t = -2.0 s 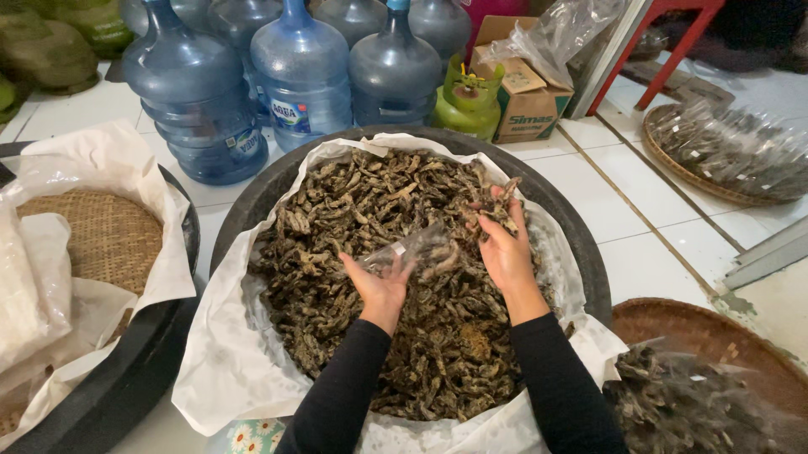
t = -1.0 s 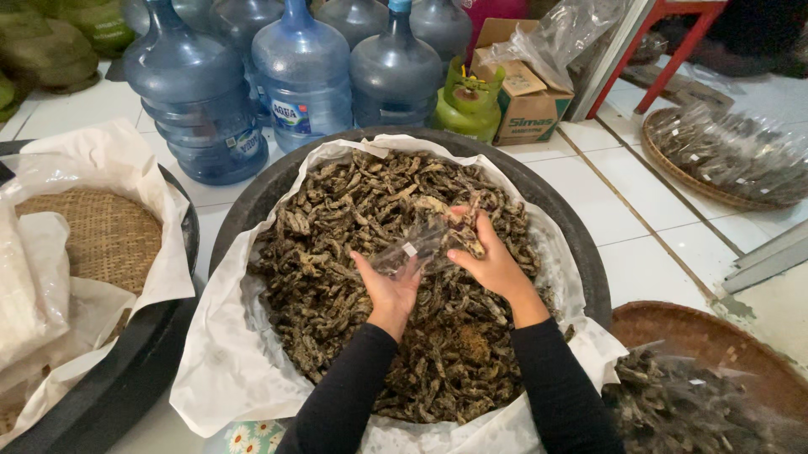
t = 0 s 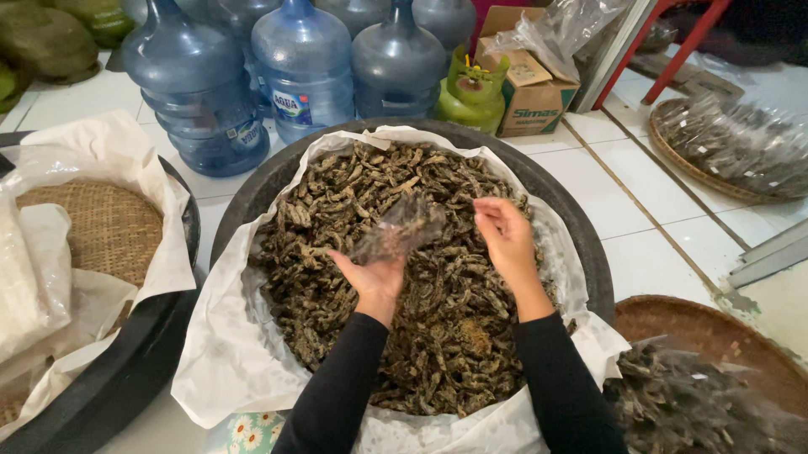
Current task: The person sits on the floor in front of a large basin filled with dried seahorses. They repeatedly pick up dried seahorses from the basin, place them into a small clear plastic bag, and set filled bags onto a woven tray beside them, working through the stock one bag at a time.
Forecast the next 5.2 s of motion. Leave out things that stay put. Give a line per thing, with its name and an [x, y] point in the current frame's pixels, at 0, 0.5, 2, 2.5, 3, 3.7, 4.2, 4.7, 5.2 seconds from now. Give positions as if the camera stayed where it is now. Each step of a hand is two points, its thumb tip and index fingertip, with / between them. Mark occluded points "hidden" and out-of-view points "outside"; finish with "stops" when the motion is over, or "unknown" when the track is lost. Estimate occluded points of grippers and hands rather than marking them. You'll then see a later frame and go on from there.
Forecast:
small clear plastic bag with white label: [399, 231] [359, 218] [366, 218] [390, 219] [381, 224] [377, 230] [378, 240] [373, 229] [385, 224]
handful of dried seahorses: hidden hidden [413, 239] [426, 201] [414, 212] hidden hidden hidden hidden
left hand: [324, 253]/[373, 238] [297, 254]/[344, 223] [294, 249]/[341, 218] [317, 245]/[361, 225] [307, 255]/[356, 224] [326, 233]/[351, 216] [331, 224]/[355, 215] [318, 225]/[345, 210] [345, 221]/[366, 210]
right hand: [472, 221]/[471, 204] [447, 268]/[451, 261] [406, 255]/[408, 224] [424, 228]/[416, 188] [416, 233]/[412, 196] [407, 238]/[400, 211] [396, 258]/[390, 249] [415, 246]/[415, 237] [428, 244]/[412, 217]

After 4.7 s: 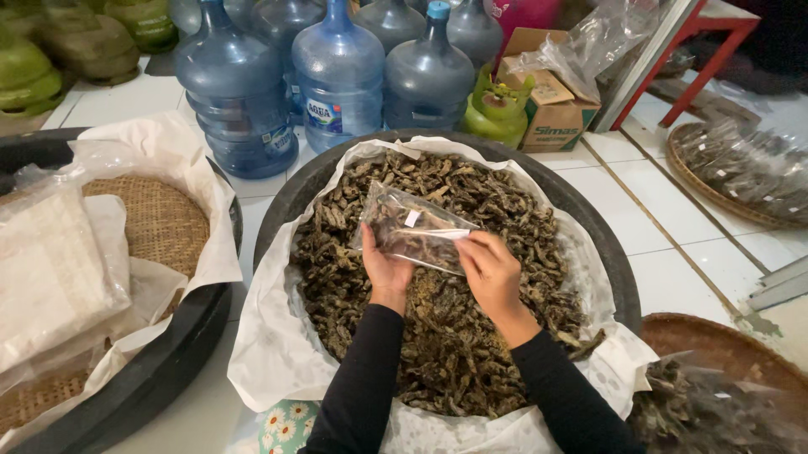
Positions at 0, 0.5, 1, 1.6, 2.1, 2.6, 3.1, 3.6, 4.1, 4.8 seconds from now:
small clear plastic bag with white label: [417, 231] [431, 226] [426, 226] [427, 229] [430, 230] [430, 232] [408, 230] [410, 228] [451, 238] [753, 325]
left hand: [362, 226]/[386, 212] [388, 222]/[406, 213] [380, 226]/[403, 219] [383, 229]/[401, 221] [383, 228]/[407, 217] [394, 230]/[415, 220] [380, 231]/[400, 222] [371, 232]/[396, 220] [431, 235]/[450, 234] [520, 323]/[513, 293]
right hand: [460, 248]/[460, 239] [472, 246]/[460, 220] [494, 242]/[488, 223] [493, 235]/[499, 231] [471, 240]/[471, 222] [484, 241]/[478, 234] [519, 289]/[523, 292] [489, 244]/[496, 244] [472, 264]/[472, 233] [743, 330]/[766, 326]

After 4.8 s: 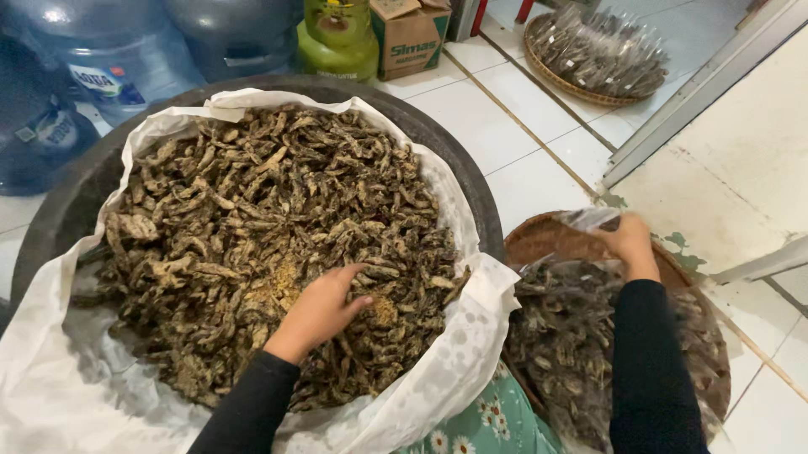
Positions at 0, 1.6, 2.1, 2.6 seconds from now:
small clear plastic bag with white label: [590, 223] [567, 296] stops
left hand: [371, 298]/[361, 266] outside outside outside

